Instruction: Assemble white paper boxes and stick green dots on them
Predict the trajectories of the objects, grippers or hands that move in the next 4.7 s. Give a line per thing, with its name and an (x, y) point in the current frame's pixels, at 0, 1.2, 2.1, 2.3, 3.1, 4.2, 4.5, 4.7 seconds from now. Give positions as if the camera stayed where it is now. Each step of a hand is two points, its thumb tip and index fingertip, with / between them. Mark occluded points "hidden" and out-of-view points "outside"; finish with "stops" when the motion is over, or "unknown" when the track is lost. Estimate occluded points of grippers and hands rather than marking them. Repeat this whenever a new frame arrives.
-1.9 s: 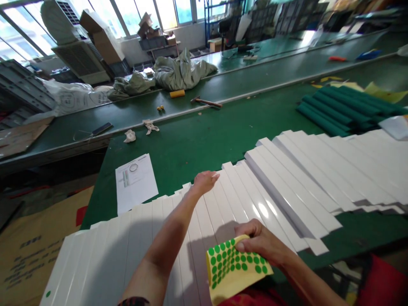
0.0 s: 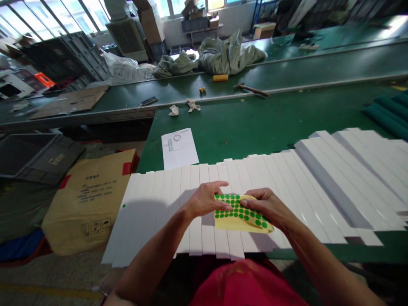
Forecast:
yellow sheet of green dot stickers: (241, 213) (202, 183) (200, 190) (196, 192) (187, 194) stops
left hand: (231, 209)/(228, 185) (183, 185)/(186, 184) (132, 204)/(133, 205) (131, 206)/(132, 207) (169, 203)/(171, 200) (146, 206)/(144, 200) (173, 206)/(174, 205) (173, 207)/(175, 209)
right hand: (240, 201)/(241, 210) (192, 194)/(197, 186) (191, 204)/(198, 196) (186, 205)/(193, 197) (178, 206)/(185, 198) (179, 206)/(186, 200) stops

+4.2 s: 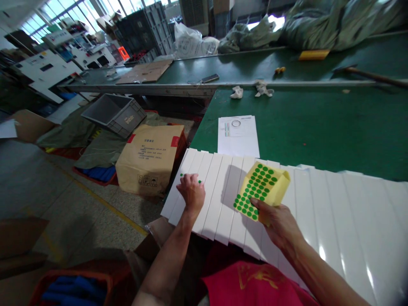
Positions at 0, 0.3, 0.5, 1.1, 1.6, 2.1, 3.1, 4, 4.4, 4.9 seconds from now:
yellow sheet of green dot stickers: (261, 191) (262, 191) (263, 192) (265, 191) (268, 192) (273, 193) (273, 193) (284, 197) (281, 197) (286, 212)
green dot sticker: hidden hidden hidden hidden hidden (231, 191) (220, 189) stops
left hand: (202, 183)/(200, 177) (237, 196)/(238, 196) (239, 197)/(241, 200) (206, 185)/(207, 190) (240, 199)/(241, 198) (230, 191)/(230, 194) (242, 202)/(244, 203) (228, 192)/(229, 196) (243, 191)/(240, 187) (271, 200)/(270, 189)
right hand: (251, 200)/(254, 196) (252, 201)/(254, 196) (254, 201)/(256, 197) (255, 199)/(258, 196) (257, 198)/(259, 195) (261, 200)/(264, 197) (261, 199)/(264, 198) (273, 202)/(275, 200) (271, 201)/(271, 199) (295, 198)/(290, 194)

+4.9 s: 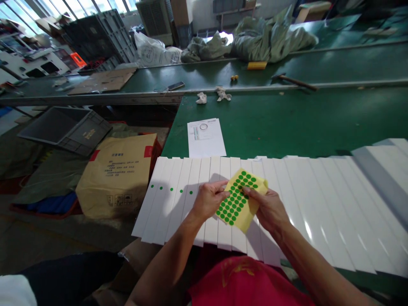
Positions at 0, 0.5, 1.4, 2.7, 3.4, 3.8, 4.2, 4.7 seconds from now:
yellow sheet of green dot stickers: (242, 201) (238, 207) (241, 203) (242, 206) (235, 203) (246, 200) (248, 202) (254, 209)
left hand: (230, 193)/(229, 183) (233, 194)/(234, 178) (223, 197)/(218, 185) (232, 196)/(230, 196) (234, 188)/(231, 193) (242, 185)/(235, 192) (244, 189)/(239, 196) (236, 176)/(240, 174)
right hand: (245, 187)/(244, 185) (256, 189)/(248, 181) (255, 191)/(252, 187) (248, 199)/(245, 197) (254, 196)/(247, 182) (248, 194)/(245, 185) (250, 189)/(250, 185) (251, 194)/(252, 195)

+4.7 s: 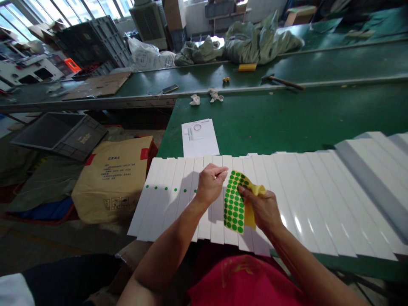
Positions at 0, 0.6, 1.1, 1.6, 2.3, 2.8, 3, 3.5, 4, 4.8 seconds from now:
yellow sheet of green dot stickers: (242, 201) (241, 204) (245, 201) (242, 201) (239, 202) (246, 201) (246, 201) (245, 202) (249, 201) (256, 203)
green dot sticker: hidden (230, 178) (201, 171) (207, 187) hidden hidden hidden hidden hidden (207, 187)
left hand: (225, 172)/(229, 170) (228, 178)/(228, 176) (202, 172)/(201, 174) (205, 187)/(206, 190) (226, 180)/(226, 178) (214, 183)/(213, 183) (216, 190)/(217, 190) (224, 183)/(226, 185) (228, 187)/(228, 187) (235, 187)/(237, 190)
right hand: (238, 188)/(240, 189) (237, 191)/(239, 191) (242, 187)/(245, 188) (239, 187)/(241, 188) (235, 188)/(236, 190) (243, 187)/(245, 188) (243, 187)/(245, 187) (242, 188)/(243, 189) (245, 187)/(247, 188) (253, 188)/(254, 190)

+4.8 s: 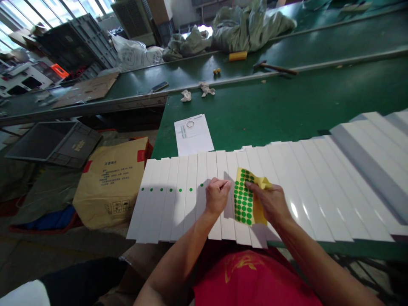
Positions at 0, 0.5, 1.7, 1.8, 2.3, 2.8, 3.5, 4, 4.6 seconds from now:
yellow sheet of green dot stickers: (250, 197) (256, 196) (268, 195) (269, 196) (271, 198) (273, 198) (280, 196) (280, 198) (291, 198)
left hand: (229, 182)/(231, 185) (234, 185)/(235, 187) (234, 187)/(236, 190) (233, 187)/(236, 190) (248, 187)/(250, 186) (253, 188)/(254, 190) (245, 187)/(245, 183) (257, 190)/(260, 191) (258, 184)/(260, 187)
right hand: (246, 183)/(248, 184) (251, 183)/(254, 184) (263, 182)/(267, 184) (264, 183)/(267, 185) (267, 185)/(267, 186) (268, 185)/(270, 187) (276, 184)/(278, 186) (276, 184)/(276, 185) (287, 185)/(288, 186)

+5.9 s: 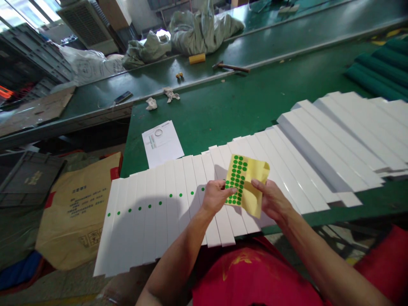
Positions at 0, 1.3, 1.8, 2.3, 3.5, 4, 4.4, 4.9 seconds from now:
yellow sheet of green dot stickers: (245, 184) (254, 176) (273, 171) (275, 174) (286, 167) (282, 163) (281, 161) (291, 153)
left hand: (239, 189)/(236, 190) (237, 178)/(240, 181) (232, 178)/(232, 180) (233, 180)/(231, 173) (248, 178)/(251, 181) (248, 173)/(247, 171) (260, 172)/(263, 175) (256, 170)/(257, 173)
right hand: (251, 180)/(242, 177) (248, 184)/(249, 181) (268, 178)/(270, 177) (270, 182)/(271, 179) (280, 174)/(281, 171) (279, 170)/(277, 169) (277, 169)/(275, 167) (289, 161)/(287, 160)

